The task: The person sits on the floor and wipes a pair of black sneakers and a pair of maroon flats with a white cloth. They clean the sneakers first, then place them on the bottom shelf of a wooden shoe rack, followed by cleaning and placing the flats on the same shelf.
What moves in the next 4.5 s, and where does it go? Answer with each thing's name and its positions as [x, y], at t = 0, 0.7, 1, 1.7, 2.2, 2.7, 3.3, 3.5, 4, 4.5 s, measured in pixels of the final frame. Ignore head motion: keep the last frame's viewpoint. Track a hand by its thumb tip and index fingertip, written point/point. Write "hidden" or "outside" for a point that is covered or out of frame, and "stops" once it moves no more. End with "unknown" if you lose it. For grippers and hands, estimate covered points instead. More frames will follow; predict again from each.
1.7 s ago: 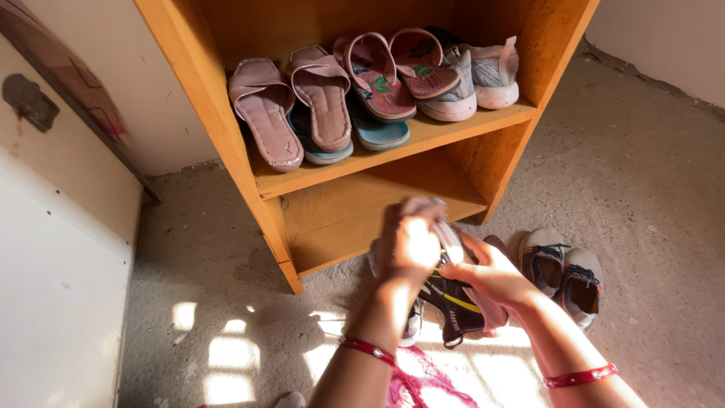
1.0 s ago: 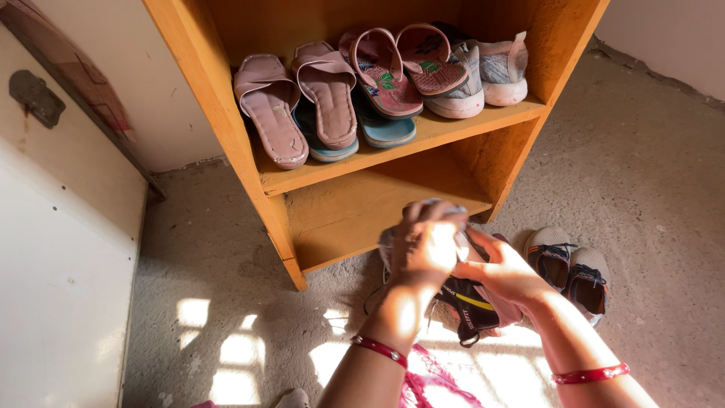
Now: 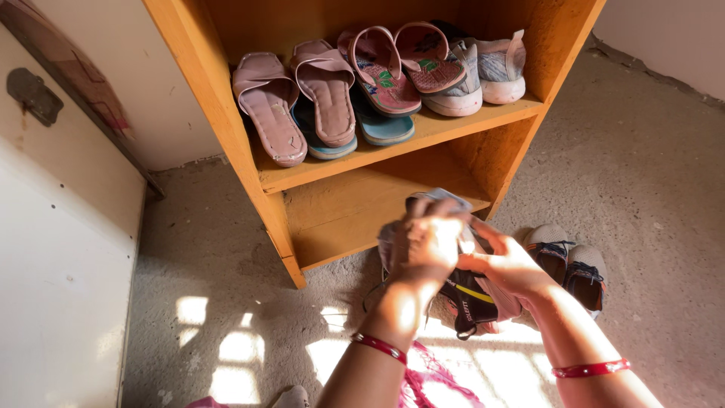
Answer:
black sneaker with green stripes: [476, 286] [448, 269] [466, 287] [462, 270] [467, 273] [468, 269] [465, 258] [464, 252] [477, 233] [472, 252]
grayish-white cloth: [442, 209] [405, 196] [464, 198] [436, 186] [449, 187] [447, 183] [438, 185] [438, 190] [446, 199] [448, 191]
left hand: [449, 227]/[461, 218] [411, 204]/[418, 189] [477, 232]/[487, 214] [444, 207]/[457, 190] [455, 210]/[463, 190] [457, 209]/[466, 190] [449, 198]/[447, 180] [447, 194]/[438, 178] [444, 198]/[442, 188] [446, 205]/[448, 190]
right hand: [459, 263]/[459, 223] [454, 265]/[450, 224] [460, 253]/[453, 244] [455, 258]/[452, 228] [460, 251]/[458, 224] [461, 250]/[456, 224] [460, 249]/[451, 226] [461, 246]/[453, 229] [476, 225]/[480, 203] [486, 218]/[472, 217]

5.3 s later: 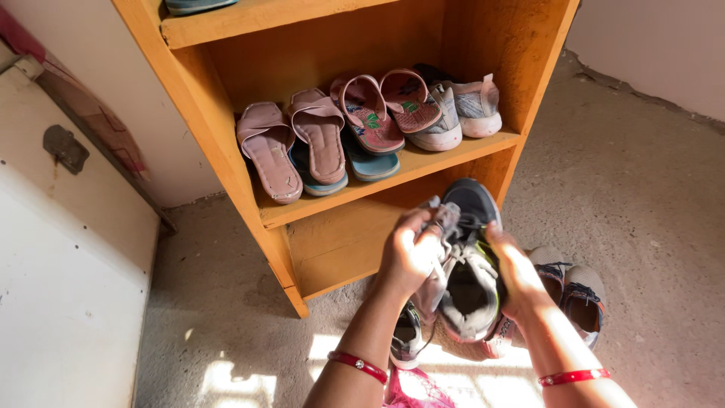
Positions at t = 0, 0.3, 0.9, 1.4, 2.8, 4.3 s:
black sneaker with green stripes: [470, 261] [492, 250] [487, 242] [481, 256] [441, 311] [444, 316]
grayish-white cloth: [438, 244] [451, 270] [437, 250] [444, 266] [409, 328] [423, 304]
left hand: [435, 229]/[438, 219] [452, 247]/[459, 244] [437, 232]/[448, 234] [457, 257]/[458, 251] [422, 312]/[416, 304] [438, 296]/[435, 280]
right hand: [492, 225]/[468, 239] [503, 222]/[498, 224] [505, 221]/[514, 222] [496, 230]/[498, 230] [452, 312]/[453, 315] [440, 266]/[433, 264]

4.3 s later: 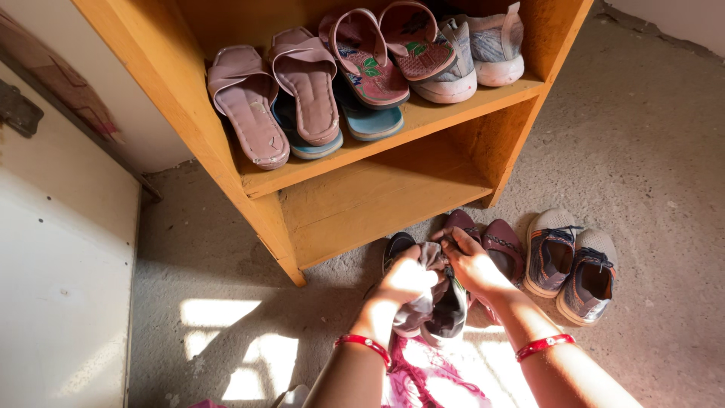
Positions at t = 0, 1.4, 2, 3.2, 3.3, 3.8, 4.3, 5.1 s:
black sneaker with green stripes: [445, 297] [436, 289] [439, 287] [438, 290] [438, 289] [438, 281] [438, 279] [444, 284]
grayish-white cloth: [421, 283] [418, 276] [407, 261] [378, 299] [395, 302] [405, 295] [409, 307] [393, 293]
left hand: [439, 275]/[435, 257] [421, 273]/[418, 266] [409, 246]/[407, 239] [428, 295]/[420, 283] [430, 296]/[423, 282] [418, 295]/[411, 280] [425, 307]/[418, 297] [438, 281]/[432, 284]
right hand: [442, 242]/[434, 240] [435, 281]/[436, 262] [454, 250]/[446, 244] [444, 276]/[429, 267] [440, 270]/[426, 263] [437, 287]/[430, 279] [438, 302]/[437, 299] [444, 273]/[442, 262]

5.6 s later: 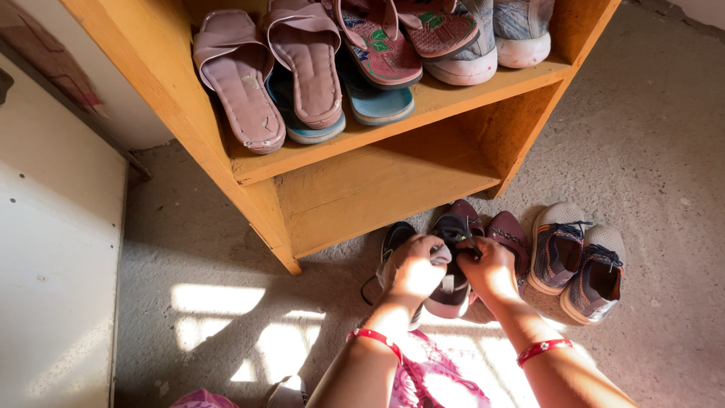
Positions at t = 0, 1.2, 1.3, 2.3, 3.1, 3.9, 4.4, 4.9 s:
black sneaker with green stripes: [451, 269] [448, 257] [450, 260] [449, 261] [455, 243] [437, 250] stops
black sneaker with green stripes: [395, 258] [395, 258] [395, 258] [395, 258] [395, 258] [404, 265] [401, 274] [392, 279]
grayish-white cloth: [428, 258] [431, 264] [432, 266] [419, 255] [372, 290] [383, 285] stops
left hand: [439, 260]/[437, 244] [436, 268]/[436, 258] [436, 268]/[435, 259] [427, 257]/[422, 245] [398, 276]/[396, 262] [392, 275]/[386, 275] [393, 273]/[388, 275] [398, 274]/[392, 276]
right hand: [463, 257]/[460, 246] [456, 275]/[445, 273] [455, 274]/[447, 271] [443, 286]/[445, 273] [445, 284]/[431, 251] [428, 278]/[417, 261] [430, 277]/[420, 264] [415, 272]/[416, 264]

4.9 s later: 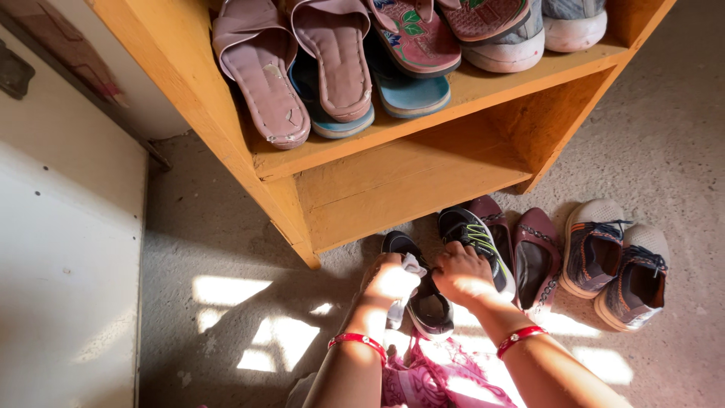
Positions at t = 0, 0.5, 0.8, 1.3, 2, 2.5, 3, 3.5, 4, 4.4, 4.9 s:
black sneaker with green stripes: [476, 252] [476, 252] [476, 252] [476, 252] [476, 252] [476, 252] [476, 252] [476, 252] [476, 252] [476, 252] [477, 281]
black sneaker with green stripes: [420, 286] [430, 307] [426, 310] [421, 301] [421, 293] [418, 294] [409, 290] [411, 287] [413, 291] [423, 300] [415, 315]
grayish-white cloth: [404, 283] [407, 294] [414, 297] [414, 325] [409, 315] [417, 298] [413, 307] [391, 312] [414, 317] [402, 295] [387, 323]
left hand: [421, 273]/[414, 275] [425, 271]/[420, 275] [428, 277]/[425, 283] [440, 296]/[436, 301] [433, 289]/[431, 295] [427, 275]/[422, 281] [427, 282]/[423, 290] [443, 287]/[441, 292] [434, 276]/[437, 281] [416, 266]/[418, 267] [446, 327]/[445, 323]
right hand: [439, 271]/[440, 262] [434, 278]/[433, 265] [439, 291]/[440, 287] [443, 300]/[435, 273] [444, 295]/[447, 292] [436, 286]/[441, 279] [439, 311]/[446, 305] [449, 337]/[448, 292] [440, 338]/[438, 304] [447, 340]/[439, 315] [467, 311]/[459, 301]

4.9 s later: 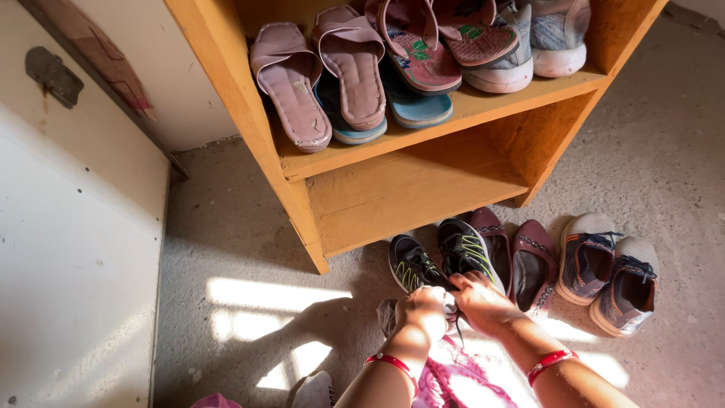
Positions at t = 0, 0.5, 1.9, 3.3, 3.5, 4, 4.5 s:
black sneaker with green stripes: [468, 258] [458, 269] [429, 220] [345, 189] stops
black sneaker with green stripes: [417, 275] [420, 289] [387, 225] [321, 205] [322, 206] [319, 203] [318, 200]
grayish-white cloth: [391, 314] [388, 329] [352, 278] [306, 259] [318, 277] [311, 251] [310, 246]
left hand: [445, 317]/[443, 315] [438, 329]/[439, 324] [406, 263]/[406, 256] [344, 236]/[332, 218] [347, 234]/[334, 217] [337, 218]/[325, 204] [336, 213]/[323, 193]
right hand: [464, 305]/[456, 296] [471, 328]/[450, 311] [437, 259]/[416, 245] [355, 229]/[342, 204] [362, 229]/[352, 200] [359, 217]/[346, 196] [356, 208]/[344, 188]

